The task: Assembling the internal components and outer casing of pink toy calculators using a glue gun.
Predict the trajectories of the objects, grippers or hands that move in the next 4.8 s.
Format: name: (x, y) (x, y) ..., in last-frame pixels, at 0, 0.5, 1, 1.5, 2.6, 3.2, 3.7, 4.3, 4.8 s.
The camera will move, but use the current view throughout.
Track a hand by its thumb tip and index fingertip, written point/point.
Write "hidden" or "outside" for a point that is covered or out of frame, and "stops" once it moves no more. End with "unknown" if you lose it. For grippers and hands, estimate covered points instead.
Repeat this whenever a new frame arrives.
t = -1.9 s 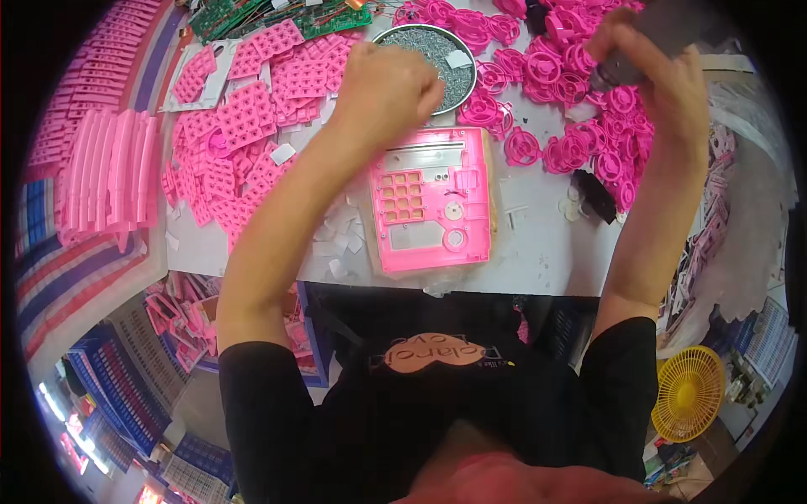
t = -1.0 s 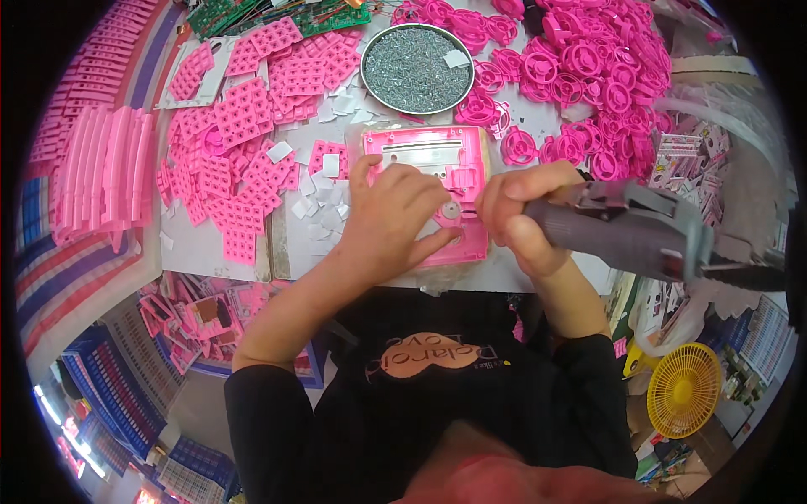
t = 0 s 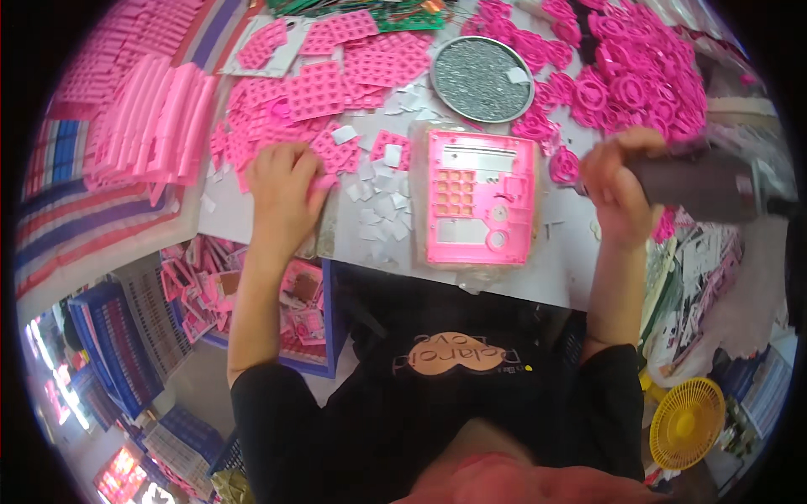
gray electric screwdriver: (687, 184) (689, 44) stops
pink button keypad: (300, 183) (442, 225) (459, 200) (454, 195) (460, 193) stops
brown circuit board with wires: hidden hidden hidden hidden hidden outside outside (509, 134) (409, 173)
left hand: (324, 183)/(315, 167) (424, 248)/(432, 253) (408, 235)/(400, 197) (387, 219)/(385, 196) outside/(280, 7) outside outside (474, 213)/(456, 133) (394, 178)/(407, 152)
right hand: (611, 175)/(624, 136) (502, 257)/(513, 229) (458, 184)/(460, 174) (454, 181)/(463, 172) (456, 273)/(447, 205) (460, 252)/(455, 190) (499, 225)/(479, 176) (550, 137)/(543, 101) (554, 150)/(524, 147)

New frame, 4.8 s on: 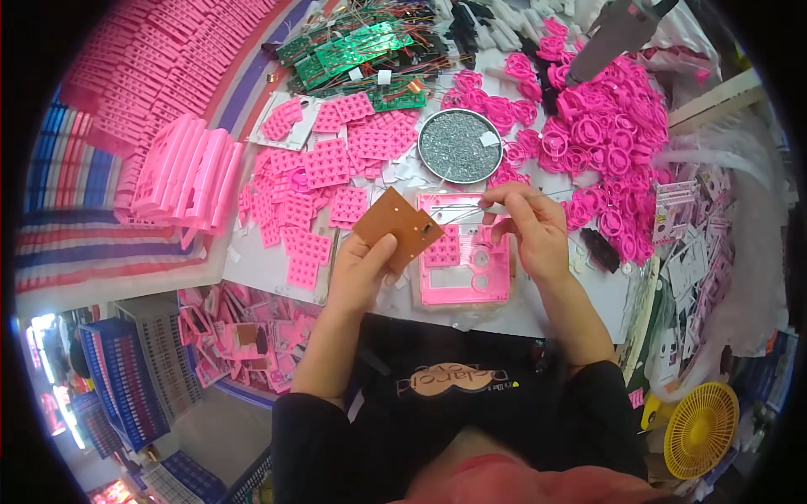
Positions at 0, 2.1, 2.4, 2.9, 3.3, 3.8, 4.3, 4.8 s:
brown circuit board with wires: (397, 229) (473, 336) (455, 253) (449, 246) stops
left hand: (386, 234)/(397, 214) (457, 347)/(472, 329) (433, 312)/(438, 278) (411, 335)/(409, 288) (445, 305)/(437, 263) (445, 308)/(440, 264) (441, 301)/(441, 267) (457, 143)/(455, 141)
right hand: (508, 196)/(485, 198) (478, 371)/(441, 309) (460, 251)/(447, 232) (448, 244)/(445, 221) (456, 229)/(457, 182) (455, 280)/(450, 246) (455, 289)/(454, 254) (459, 285)/(449, 250)

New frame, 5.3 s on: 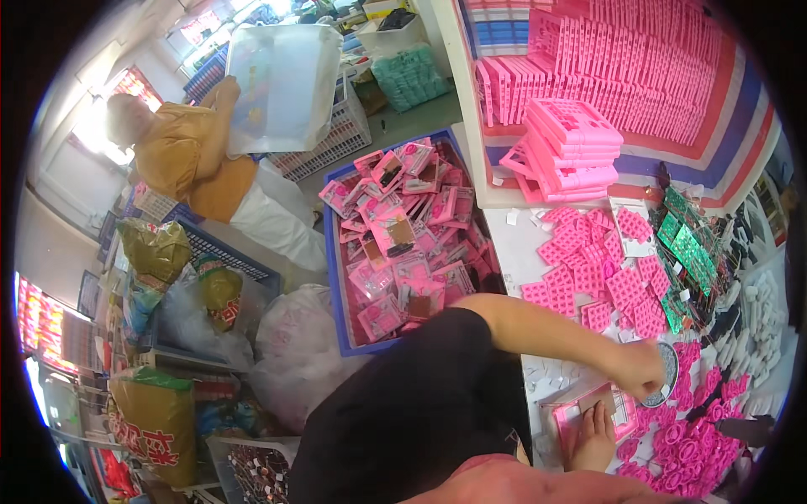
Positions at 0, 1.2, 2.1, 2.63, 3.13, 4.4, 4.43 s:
gray electric screwdriver: (749, 431) (692, 426) (653, 429) (711, 389) (696, 407) (736, 443) (736, 449)
left hand: (638, 399)/(637, 394) (587, 410)/(585, 411) (585, 412)/(586, 410) (564, 431)/(588, 417) (554, 431)/(582, 413) (658, 364)/(651, 359) (655, 368)/(648, 363)
right hand: (576, 432)/(592, 412) (663, 397)/(668, 385) (631, 413)/(646, 402) (639, 436)/(658, 433) (626, 412)/(640, 410) (643, 428)/(661, 425) (642, 433)/(660, 430)

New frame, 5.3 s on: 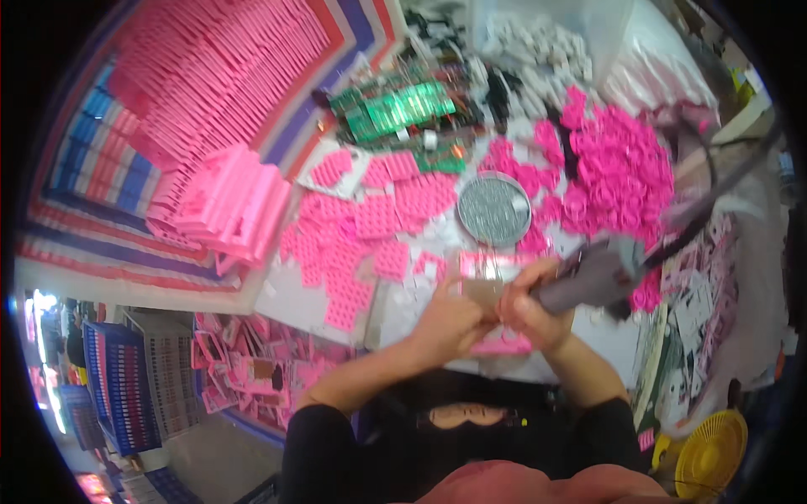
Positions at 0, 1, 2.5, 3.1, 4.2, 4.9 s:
gray electric screwdriver: (588, 278) (518, 252) (535, 298) (611, 201) stops
left hand: (489, 325)/(485, 323) (470, 334)/(468, 329) (487, 346)/(485, 342) (470, 331)/(470, 327) stops
right hand: (511, 306)/(518, 284) (460, 277)/(467, 258) (471, 315)/(476, 295) (481, 316)/(467, 297) (491, 315)/(480, 293) (491, 316)/(481, 296)

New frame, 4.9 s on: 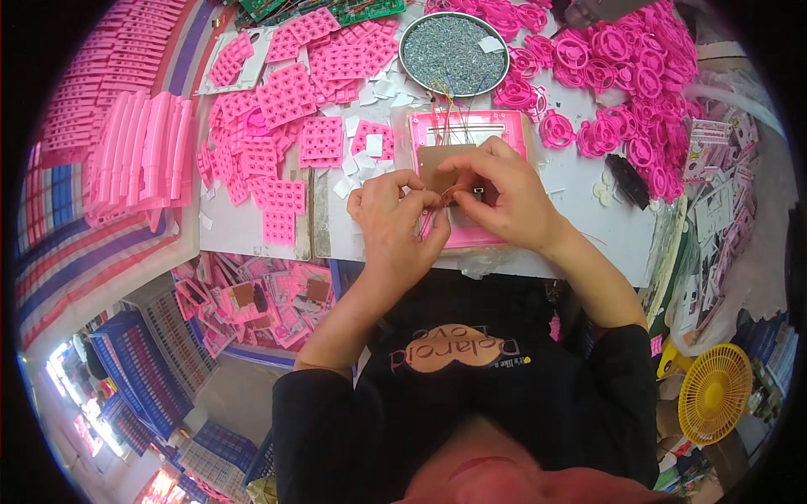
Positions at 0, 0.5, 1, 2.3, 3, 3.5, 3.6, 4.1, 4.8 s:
left hand: (441, 216)/(435, 205) (440, 215)/(436, 207) (441, 213)/(441, 205) (430, 207)/(428, 190) (395, 224)/(408, 197) (427, 218)/(427, 212) (436, 224)/(434, 219) (443, 219)/(442, 201) (506, 207)/(516, 199)
right hand: (465, 196)/(448, 170) (464, 196)/(451, 173) (464, 216)/(462, 198) (471, 247)/(456, 228) (462, 246)/(441, 219) (469, 243)/(456, 217) (474, 237)/(464, 210) (500, 223)/(498, 213) (528, 240)/(526, 233)

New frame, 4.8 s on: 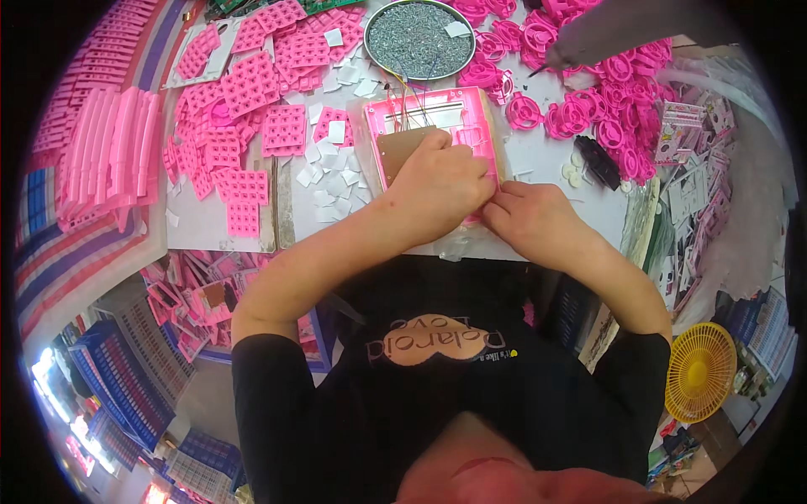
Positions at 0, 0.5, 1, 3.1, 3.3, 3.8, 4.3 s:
brown circuit board with wires: (407, 155) (416, 161) (416, 161) (420, 165) (422, 167) (421, 184) (419, 171)
left hand: (473, 190)/(484, 181) (461, 241)/(479, 221) (461, 245)/(484, 218) (411, 116)/(410, 108) (421, 120)/(419, 118) (443, 141)/(445, 137) (436, 132)/(432, 125)
right hand: (497, 222)/(494, 215) (517, 247)/(487, 209) (512, 217)/(495, 187) (441, 103)/(440, 93) (455, 150)/(456, 141) (460, 166)/(461, 155) (468, 155)/(454, 140)

